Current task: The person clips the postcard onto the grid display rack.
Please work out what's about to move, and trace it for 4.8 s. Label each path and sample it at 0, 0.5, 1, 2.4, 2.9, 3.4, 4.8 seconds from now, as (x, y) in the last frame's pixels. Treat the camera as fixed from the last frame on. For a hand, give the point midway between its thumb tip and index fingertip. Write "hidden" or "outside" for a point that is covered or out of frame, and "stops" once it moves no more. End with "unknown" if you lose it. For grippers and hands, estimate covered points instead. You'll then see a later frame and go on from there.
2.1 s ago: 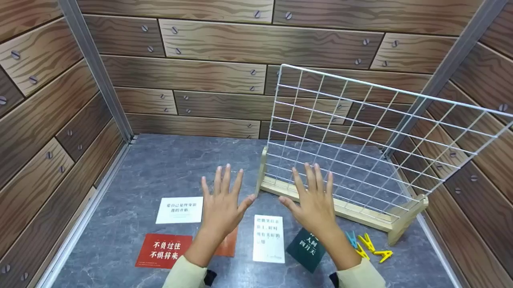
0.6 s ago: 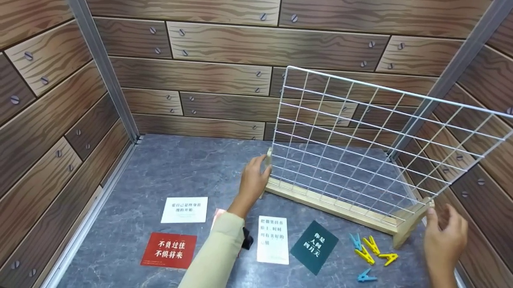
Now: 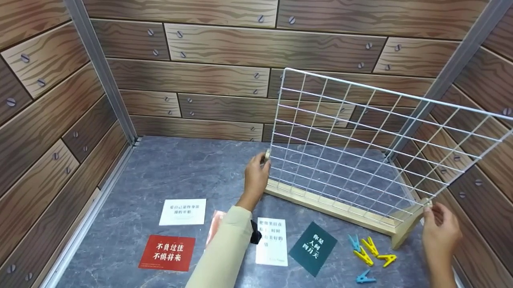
white wire grid rack with wooden base: (361, 151) (360, 149) (359, 149) (327, 150) (313, 147) (302, 144) (289, 142)
left hand: (275, 161) (276, 161) (275, 161) (249, 167) (237, 168) (228, 168) (217, 168)
right hand: (433, 207) (432, 207) (431, 205) (400, 190) (387, 184) (376, 180) (362, 174)

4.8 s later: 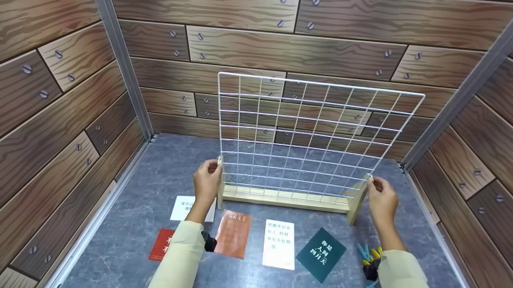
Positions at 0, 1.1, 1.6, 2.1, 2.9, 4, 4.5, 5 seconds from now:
left hand: (229, 167) (228, 168) (231, 175) (281, 201) (320, 229) (331, 240) (328, 236) (322, 227)
right hand: (375, 182) (375, 184) (376, 190) (377, 221) (366, 239) (359, 241) (360, 244) (362, 246)

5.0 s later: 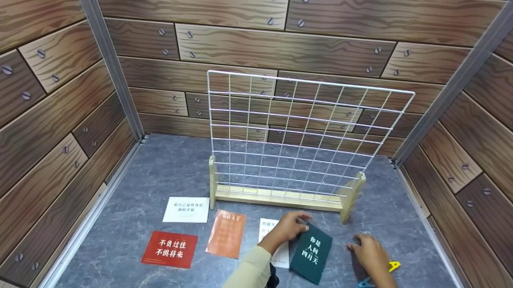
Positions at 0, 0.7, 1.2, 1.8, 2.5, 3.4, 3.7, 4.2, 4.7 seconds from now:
dark green postcard: (311, 253) (310, 246) (305, 239) (292, 227) (273, 207) (256, 178) (248, 163) (244, 140) (241, 122)
blue clothespin: hidden hidden hidden (331, 211) (314, 203) (299, 173) (294, 163) (283, 144) (275, 134)
left hand: (316, 225) (313, 222) (307, 218) (293, 209) (271, 187) (251, 161) (243, 149) (238, 127) (234, 110)
right hand: (355, 242) (353, 231) (348, 223) (336, 212) (322, 197) (306, 171) (301, 161) (292, 144) (285, 134)

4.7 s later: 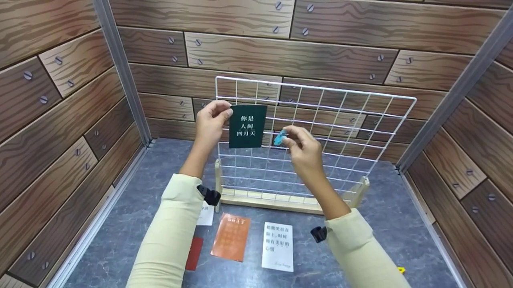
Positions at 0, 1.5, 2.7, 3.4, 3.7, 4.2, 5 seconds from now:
blue clothespin: (280, 138) (256, 99) (250, 92) (248, 90) stops
left hand: (240, 114) (239, 104) (239, 104) (239, 103) (239, 103) (239, 103) (236, 108)
right hand: (290, 138) (266, 100) (259, 92) (257, 90) (257, 89) (257, 87) (261, 92)

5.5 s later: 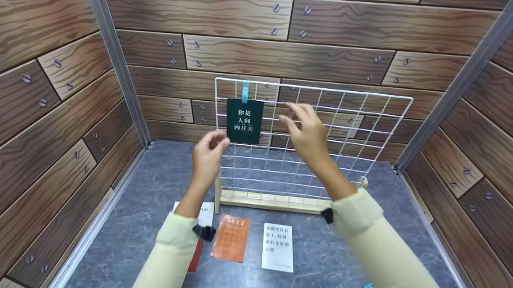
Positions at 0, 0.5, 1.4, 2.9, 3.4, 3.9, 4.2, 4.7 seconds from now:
white postcard with four lines of text: (277, 247) (277, 247) (277, 247) (280, 247) (280, 246) (283, 242) (282, 239) (282, 236)
blue clothespin: (368, 286) (368, 286) (368, 286) hidden hidden (369, 284) (368, 280) (366, 269)
left hand: (237, 142) (253, 187) (277, 224) (276, 230) (277, 225) (276, 220) stops
right hand: (290, 116) (327, 157) (367, 239) unknown

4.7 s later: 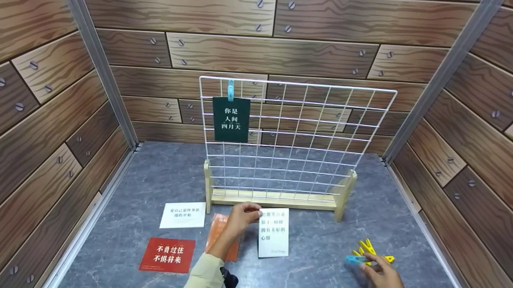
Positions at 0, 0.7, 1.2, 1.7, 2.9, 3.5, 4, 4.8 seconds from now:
white postcard with four lines of text: (273, 232) (275, 227) (275, 226) (276, 218) (281, 187) (284, 168) (285, 149) (289, 125)
blue clothespin: (356, 260) (349, 245) (333, 233) (323, 214) (311, 178) (312, 158) (312, 146) (309, 136)
left hand: (269, 213) (272, 209) (272, 205) (271, 200) (274, 170) (276, 153) (278, 135) (281, 113)
right hand: (363, 257) (358, 235) (342, 226) (332, 210) (321, 176) (322, 158) (323, 145) (319, 135)

